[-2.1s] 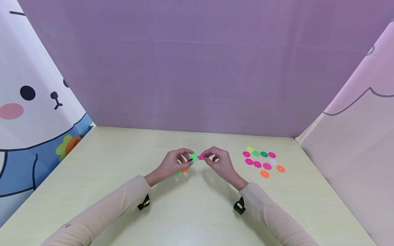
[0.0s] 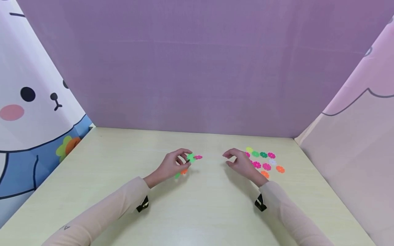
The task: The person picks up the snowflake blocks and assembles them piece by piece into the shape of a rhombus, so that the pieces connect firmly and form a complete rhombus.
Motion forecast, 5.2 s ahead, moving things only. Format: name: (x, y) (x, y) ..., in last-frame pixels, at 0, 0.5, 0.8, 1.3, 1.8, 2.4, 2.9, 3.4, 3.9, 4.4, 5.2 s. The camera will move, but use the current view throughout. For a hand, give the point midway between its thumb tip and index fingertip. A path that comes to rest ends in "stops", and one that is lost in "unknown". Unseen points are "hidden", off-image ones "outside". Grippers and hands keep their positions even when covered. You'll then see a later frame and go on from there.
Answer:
pink snowflake block: (251, 163) (251, 163) (251, 163) (249, 161) (248, 162) (243, 158) (229, 158) (214, 156) (207, 156) stops
right hand: (224, 159) (241, 159) (245, 161) (246, 162) (248, 161) (243, 157) (229, 156) (214, 154) (207, 154) stops

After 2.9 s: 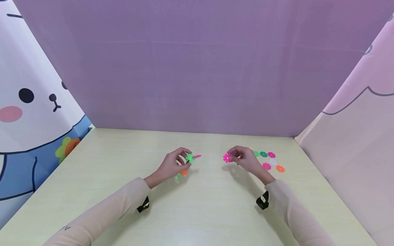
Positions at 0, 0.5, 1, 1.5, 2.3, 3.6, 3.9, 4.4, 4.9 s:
pink snowflake block: (228, 158) (213, 156) (206, 156) (205, 156) (207, 157) (203, 158) (203, 157) (201, 155) (200, 155)
right hand: (229, 156) (213, 154) (206, 154) (206, 154) (205, 154) (201, 154) (202, 152) (218, 153) (237, 153)

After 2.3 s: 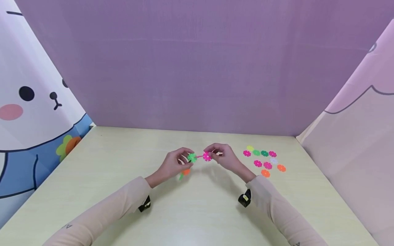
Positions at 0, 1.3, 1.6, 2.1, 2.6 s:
right hand: (206, 153) (202, 153) (203, 151) (219, 152) (238, 152)

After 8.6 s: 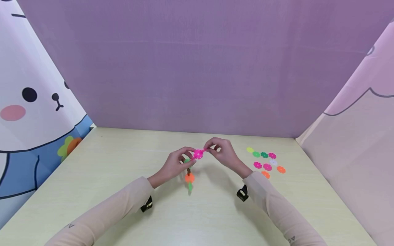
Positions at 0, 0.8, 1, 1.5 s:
right hand: (203, 149) (210, 147) (220, 149) (244, 155)

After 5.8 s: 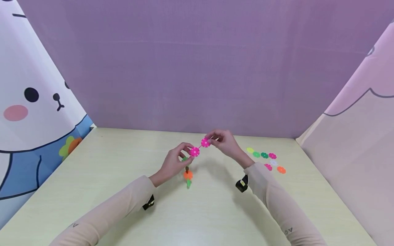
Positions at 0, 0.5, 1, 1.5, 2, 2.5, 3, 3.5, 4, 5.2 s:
pink snowflake block: (206, 143) (206, 143) (206, 144) (205, 142) (203, 141) (202, 141) (201, 140) (201, 140) (199, 139) (200, 135)
orange snowflake block: hidden hidden hidden hidden hidden (264, 176) (264, 176) (265, 175) (267, 176) (234, 153)
right hand: (206, 140) (206, 140) (205, 141) (206, 139) (224, 145) (247, 161) (261, 172) (263, 177) (267, 175) (234, 154)

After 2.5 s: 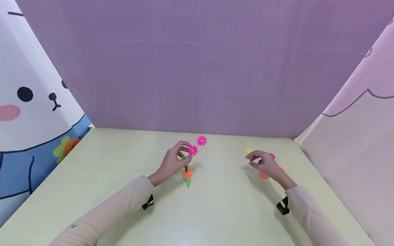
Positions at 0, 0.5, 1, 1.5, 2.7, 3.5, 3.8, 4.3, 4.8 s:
multicolored snowflake block chain: (183, 159) (183, 159) (182, 159) (183, 160) (190, 161) (191, 161) (192, 162) stops
orange snowflake block: (264, 176) (264, 176) (265, 175) (266, 177) (234, 154) (212, 145) (206, 142) (204, 141) (203, 141)
right hand: (247, 162) (261, 172) (262, 177) (267, 175) (234, 154) (212, 145) (207, 143) stops

